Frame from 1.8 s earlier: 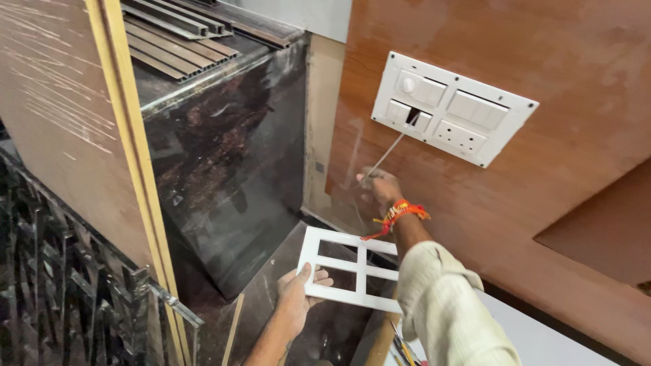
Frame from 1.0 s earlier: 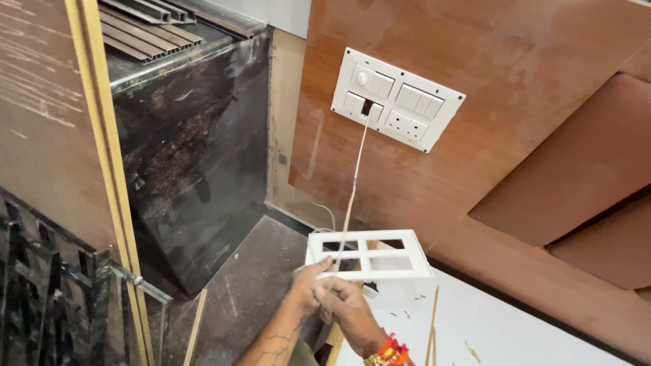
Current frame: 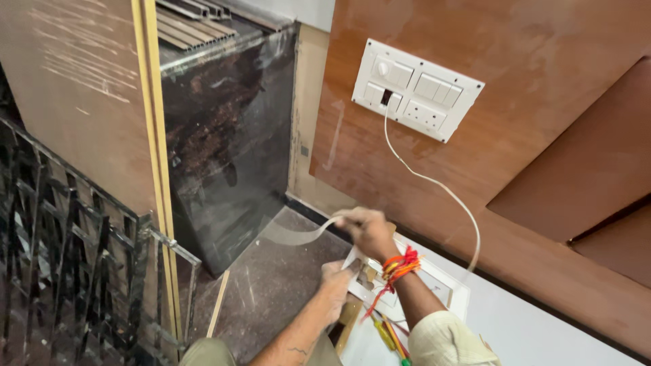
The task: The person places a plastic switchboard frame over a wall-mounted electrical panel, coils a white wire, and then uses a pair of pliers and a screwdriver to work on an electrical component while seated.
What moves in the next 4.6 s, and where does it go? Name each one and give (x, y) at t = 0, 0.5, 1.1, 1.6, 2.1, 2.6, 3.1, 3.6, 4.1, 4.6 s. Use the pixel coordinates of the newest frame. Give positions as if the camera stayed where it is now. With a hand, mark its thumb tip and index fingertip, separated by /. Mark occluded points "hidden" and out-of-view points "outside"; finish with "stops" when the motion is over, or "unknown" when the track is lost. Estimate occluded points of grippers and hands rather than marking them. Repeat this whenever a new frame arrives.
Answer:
white plastic switchboard frame: (395, 287) (359, 250) (372, 262) (366, 246) (365, 250) (369, 219) (377, 224) (383, 208) (399, 137) (415, 93)
white wire: (466, 211) (482, 207) (427, 214) (332, 194) (348, 195) (381, 183) (414, 190) (362, 231) (342, 161) (351, 145)
left hand: (359, 264)/(362, 271) (316, 245)/(323, 248) (326, 250)/(332, 253) (315, 241)/(325, 248) (306, 238)/(319, 243) (347, 256)/(327, 239) (321, 256)/(328, 257) (257, 288)/(236, 277) (346, 190)/(346, 192) (376, 88)/(372, 76)
right hand: (338, 222)/(335, 215) (395, 231)/(392, 228) (393, 235)/(391, 233) (346, 289)/(335, 260) (404, 265)/(407, 253) (405, 249)/(401, 247) (412, 255)/(409, 256) (421, 238)/(423, 233) (433, 155)/(440, 158) (452, 104)/(459, 106)

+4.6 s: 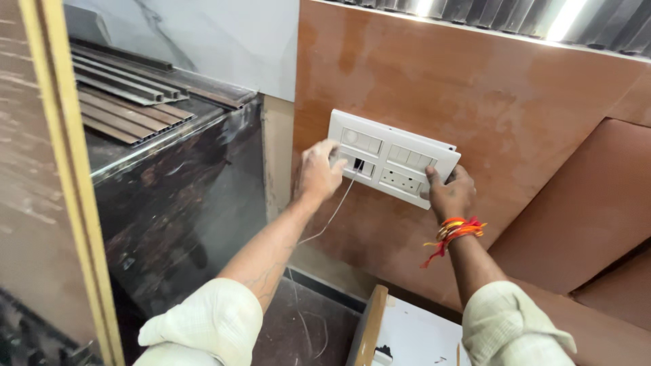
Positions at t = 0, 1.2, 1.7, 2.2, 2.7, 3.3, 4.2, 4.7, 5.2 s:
left hand: (344, 159)/(338, 146) (327, 136)/(327, 115) (330, 166)/(336, 100) (354, 181)/(337, 106) (377, 183)/(337, 114) (361, 186)/(343, 141) (320, 76)/(311, 55) (396, 78)/(394, 64) (402, 75)/(390, 56)
right hand: (428, 167)/(436, 168) (424, 158)/(444, 154) (420, 192)/(445, 128) (407, 191)/(430, 133) (404, 192)/(432, 130) (419, 184)/(441, 141) (415, 168)/(436, 130) (403, 172)/(422, 135) (390, 146)/(420, 150)

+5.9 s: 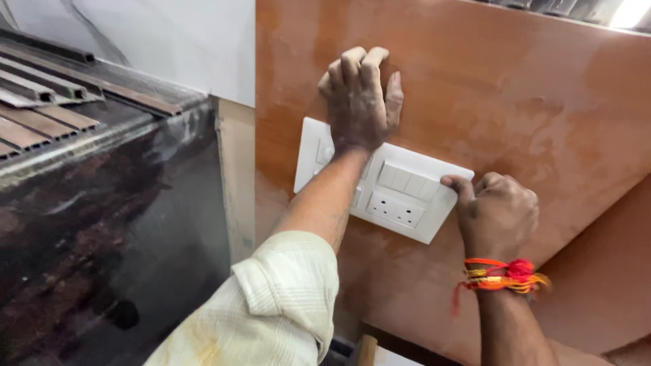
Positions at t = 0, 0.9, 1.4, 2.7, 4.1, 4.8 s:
white wire: (291, 280) (291, 280) (291, 280) (291, 280) (355, 222) (400, 244)
left hand: (398, 78)/(382, 50) (404, 72)/(387, 44) (407, 68)/(390, 40) (351, 148)/(356, 114) (340, 251)/(340, 243) (369, 236)/(360, 244)
right hand: (441, 173)/(480, 197) (384, 177)/(393, 206) (367, 215)/(379, 231) (445, 170)/(474, 161) (359, 225)/(353, 223) (442, 273)/(440, 263)

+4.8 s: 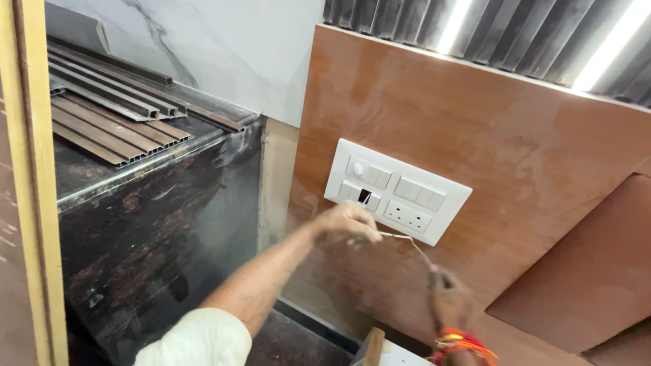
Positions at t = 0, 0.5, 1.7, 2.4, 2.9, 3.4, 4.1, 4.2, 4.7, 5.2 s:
white wire: (405, 238) (392, 238) (359, 245) (369, 227) (359, 231) (365, 237) (360, 237) stops
left hand: (379, 235)/(370, 241) (387, 234)/(373, 247) (363, 213)/(375, 218) (370, 215)/(375, 229) (364, 232)/(373, 231) (376, 243)/(374, 253) (346, 217)/(354, 227) (348, 215)/(357, 225) (354, 219)/(350, 221) (355, 230)/(354, 234)
right hand: (436, 278)/(434, 269) (401, 241)/(400, 235) (348, 291)/(346, 282) (398, 250)/(394, 242) (342, 289)/(340, 287) (383, 246)/(376, 235) (369, 242)/(364, 250) (383, 224)/(366, 230) (368, 231)/(365, 230) (370, 238)/(366, 223)

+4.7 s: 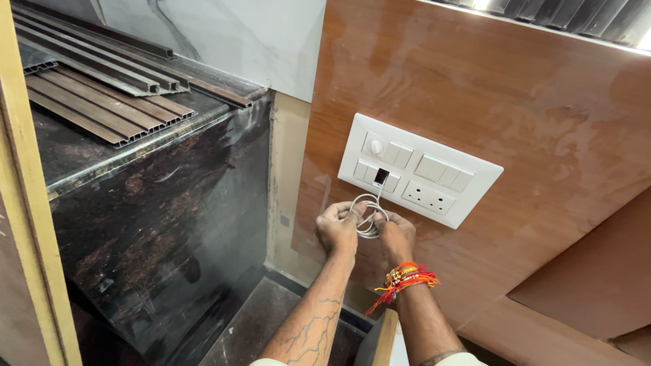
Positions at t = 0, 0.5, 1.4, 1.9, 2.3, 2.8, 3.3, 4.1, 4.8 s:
white wire: (367, 216) (368, 219) (364, 203) (380, 208) (372, 215) (375, 216) (376, 215) stops
left hand: (363, 203)/(359, 205) (364, 214)/(363, 219) (357, 193)/(357, 188) (376, 200)/(377, 200) (368, 203)/(370, 198) (370, 208)/(373, 203) (368, 210)/(373, 206) (368, 261)/(336, 239) outside
right hand: (378, 215)/(375, 214) (381, 223)/(376, 207) (384, 224)/(383, 221) (399, 201)/(400, 203) (381, 214)/(377, 228) (373, 234)/(373, 230) (381, 217)/(391, 208) (402, 327)/(400, 325) outside

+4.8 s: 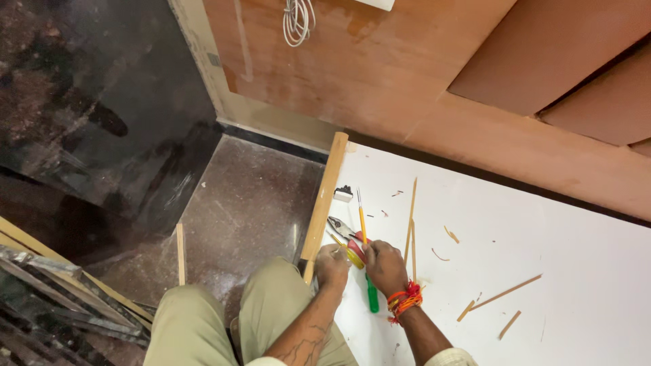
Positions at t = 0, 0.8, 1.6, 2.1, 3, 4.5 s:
green-handled screwdriver: (366, 249) (362, 230) (370, 236) (390, 243) (359, 263) (353, 267)
small yellow screwdriver: (351, 254) (344, 234) (343, 228) (347, 240) (346, 245) (339, 245)
left hand: (345, 247)/(344, 249) (355, 241)/(344, 241) (348, 229)/(345, 227) (354, 236)/(344, 223) (358, 250)/(342, 231) (343, 248)/(339, 232)
right hand: (365, 244)/(369, 252) (359, 238)/(363, 228) (357, 227)/(370, 220) (383, 215)/(375, 216) (365, 246)/(372, 231) (362, 196)/(366, 190)

